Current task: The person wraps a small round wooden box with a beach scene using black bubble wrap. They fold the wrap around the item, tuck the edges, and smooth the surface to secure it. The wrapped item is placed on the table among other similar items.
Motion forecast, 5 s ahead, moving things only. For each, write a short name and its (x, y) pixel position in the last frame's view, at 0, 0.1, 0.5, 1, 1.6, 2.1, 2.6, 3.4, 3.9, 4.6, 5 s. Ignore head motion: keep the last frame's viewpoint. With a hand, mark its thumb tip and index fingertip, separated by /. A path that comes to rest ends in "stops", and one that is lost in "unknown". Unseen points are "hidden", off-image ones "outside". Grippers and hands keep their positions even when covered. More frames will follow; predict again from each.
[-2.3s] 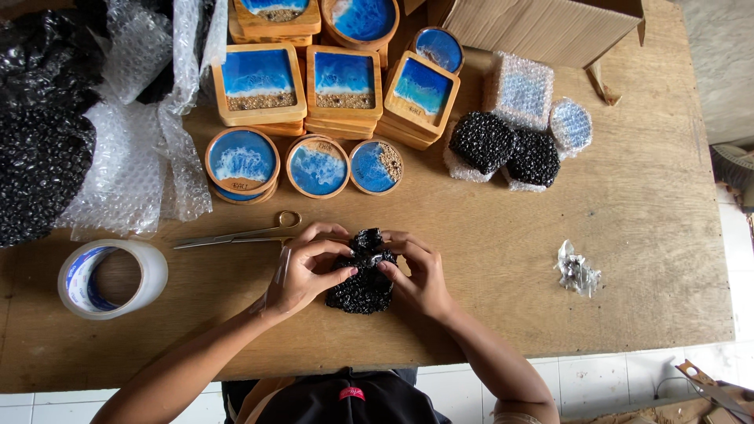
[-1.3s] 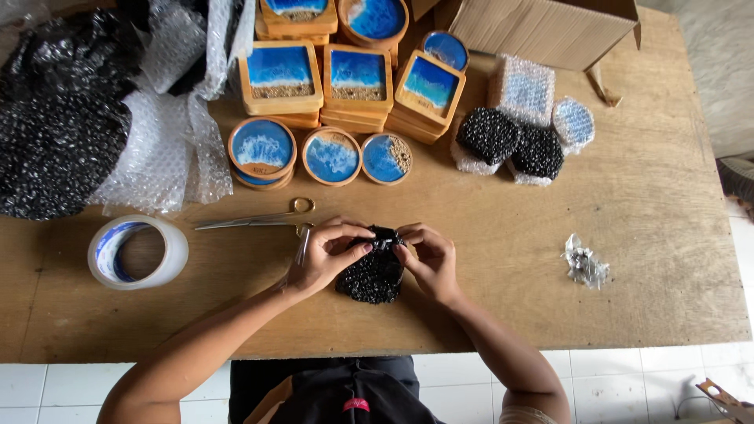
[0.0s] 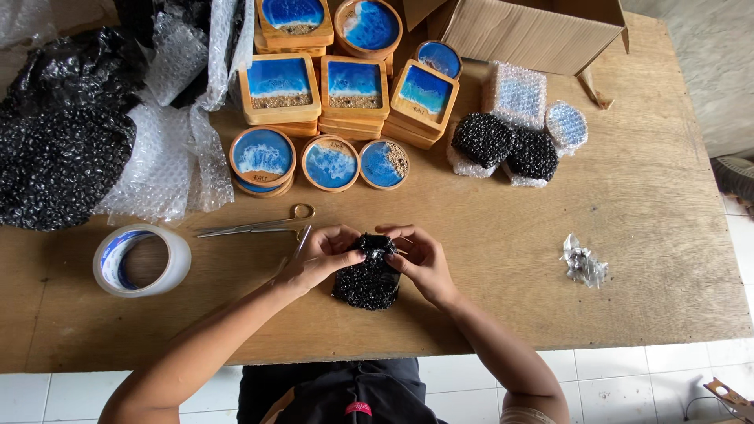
left hand: (368, 257)/(365, 241) (366, 258)/(364, 242) (365, 257)/(363, 249) (369, 258)/(371, 241) (356, 238)/(363, 226) (360, 273)/(356, 252) (364, 294)/(355, 245) (363, 285)/(350, 245) (368, 290)/(351, 246) (351, 271)/(353, 265) (360, 276)/(366, 249)
right hand: (383, 257)/(390, 237) (384, 256)/(387, 247) (386, 254)/(392, 252) (387, 247)/(395, 246) (375, 245)/(372, 225) (378, 249)/(366, 242) (353, 269)/(353, 254) (341, 295)/(346, 289) (378, 288)/(391, 255) (380, 256)/(392, 243) (386, 248)/(392, 238)

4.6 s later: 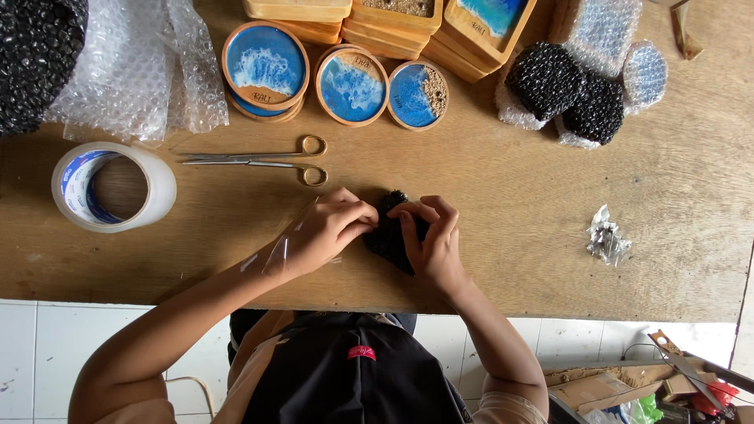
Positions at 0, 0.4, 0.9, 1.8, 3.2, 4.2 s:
round wooden item in black bubble wrap: (394, 233) (399, 234) (405, 235) (403, 236) (403, 237) (409, 237)
left hand: (369, 227)/(373, 221) (377, 232)/(389, 204) (389, 242)/(379, 225) (386, 227)/(389, 229) (387, 236)/(381, 213) (383, 267)/(400, 236)
right hand: (405, 215)/(421, 203) (415, 210)/(423, 198) (404, 222)/(415, 215) (398, 224)/(409, 218) (404, 215)/(418, 209) (406, 222)/(421, 206)

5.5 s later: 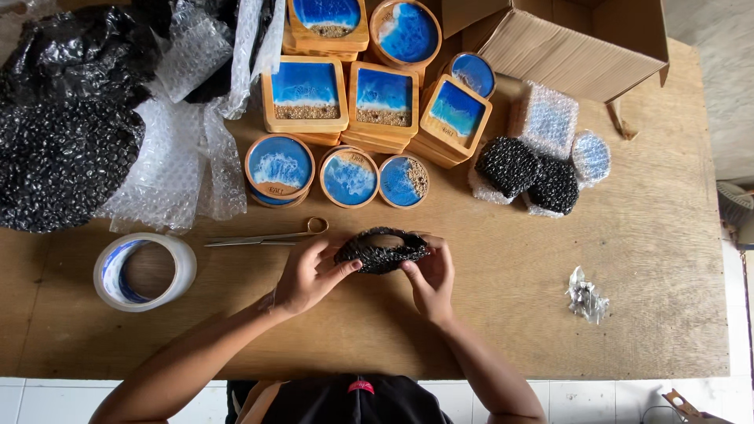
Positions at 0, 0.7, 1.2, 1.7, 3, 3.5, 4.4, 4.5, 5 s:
round wooden item in black bubble wrap: (382, 251) (385, 252) (383, 258) (379, 272) (376, 279) (376, 280) (367, 288) (367, 289) (369, 293)
left hand: (364, 263)/(358, 237) (362, 259)/(356, 250) (370, 262)/(365, 255) (373, 292)/(373, 245) (377, 272)/(382, 259) (371, 276)/(377, 271) (369, 276)/(371, 273) (368, 276)/(370, 275) (368, 279)/(366, 281)
right hand: (403, 260)/(420, 247) (405, 268)/(413, 259) (408, 266)/(406, 261) (396, 279)/(401, 266) (380, 280)/(385, 258) (381, 272)/(386, 256) (388, 272)/(392, 278) stops

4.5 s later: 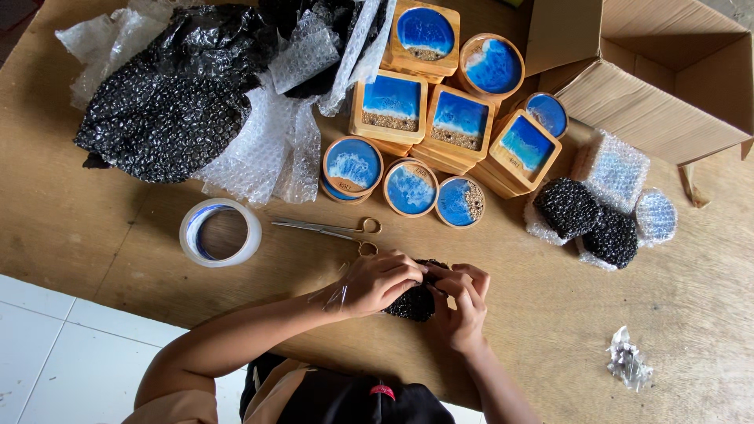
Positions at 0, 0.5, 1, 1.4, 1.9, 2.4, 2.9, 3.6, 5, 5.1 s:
round wooden item in black bubble wrap: (413, 292) (414, 297) (423, 288) (426, 286) (418, 275) (415, 278) (412, 286) (412, 286) (414, 297) (413, 296)
left hand: (418, 280)/(420, 279) (417, 283)/(415, 284) (423, 286)/(426, 274) (432, 294)/(431, 276) (424, 286)/(416, 269) (424, 289)/(417, 276) (422, 295)/(415, 280) (429, 296)/(417, 283) (417, 299)/(423, 292) (416, 304)/(427, 301)
right hand: (435, 283)/(438, 289) (434, 283)/(436, 290) (432, 288)/(457, 262) (430, 300)/(459, 271) (450, 280)/(453, 278) (434, 289)/(452, 274) (440, 293)/(441, 286) (434, 287)/(436, 288) (430, 291)/(435, 289) (428, 295)/(434, 291)

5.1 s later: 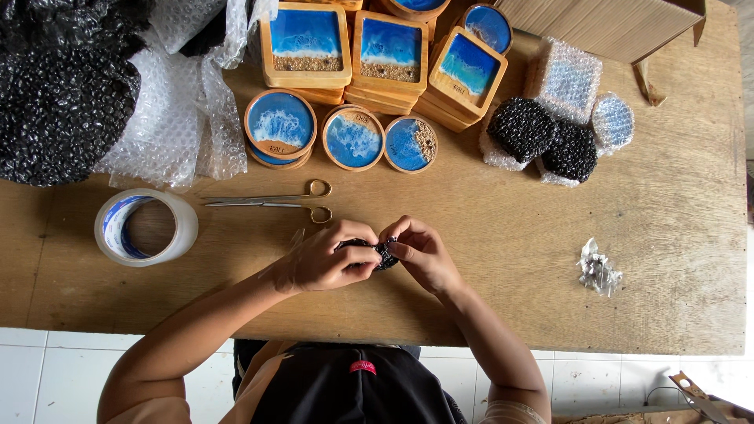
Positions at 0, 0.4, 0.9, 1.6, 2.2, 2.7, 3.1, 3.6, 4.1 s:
round wooden item in black bubble wrap: (369, 253) (372, 268) (370, 260) (367, 268) (362, 268) (363, 258) (369, 258) (367, 259) (369, 267)
left hand: (372, 261)/(380, 256) (376, 274)/(387, 269) (375, 268)/(377, 257) (369, 282)/(391, 251) (381, 293)/(381, 252) (366, 272)/(374, 247) (373, 274)/(382, 241) (373, 273)/(382, 241) (373, 280)/(382, 250)
right hand: (385, 249)/(392, 243) (386, 263)/(387, 258) (384, 254)/(382, 252) (375, 286)/(383, 264) (317, 317)/(343, 290) (357, 374)/(364, 371) (392, 281)/(407, 270) (384, 267)/(408, 255) (396, 261)/(399, 260)

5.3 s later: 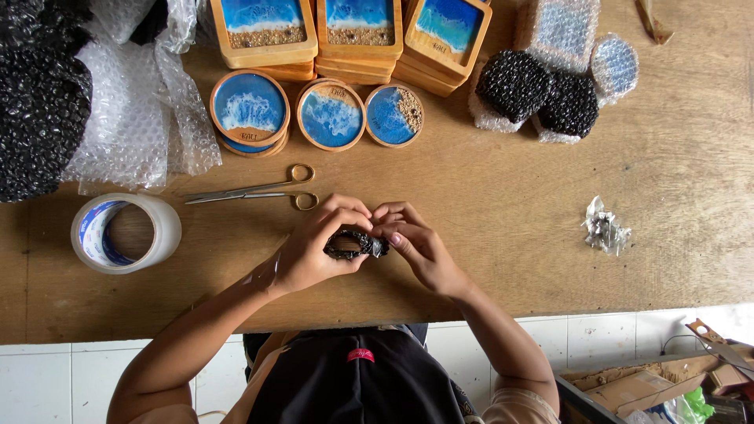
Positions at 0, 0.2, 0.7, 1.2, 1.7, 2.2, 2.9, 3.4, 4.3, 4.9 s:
round wooden item in black bubble wrap: (357, 244) (358, 245) (358, 243) (360, 219) (359, 223) (361, 218) (362, 230) (358, 235) (364, 225) (367, 236)
left hand: (367, 254)/(372, 228) (369, 251)/(373, 219) (373, 252)/(372, 215) (355, 226)/(345, 197) (359, 236)/(350, 206) (358, 233)/(347, 206) (358, 237)/(355, 226) (359, 237)/(359, 234) (361, 240)/(345, 212) (355, 236)/(355, 221)
right hand: (389, 231)/(367, 234) (385, 245)/(368, 232) (375, 257)/(379, 234) (379, 235)/(397, 205) (388, 225)/(383, 227) (394, 213)/(382, 208) (375, 239)/(370, 234) (369, 236)/(367, 226) (386, 217)/(372, 208) (376, 236)/(389, 207)

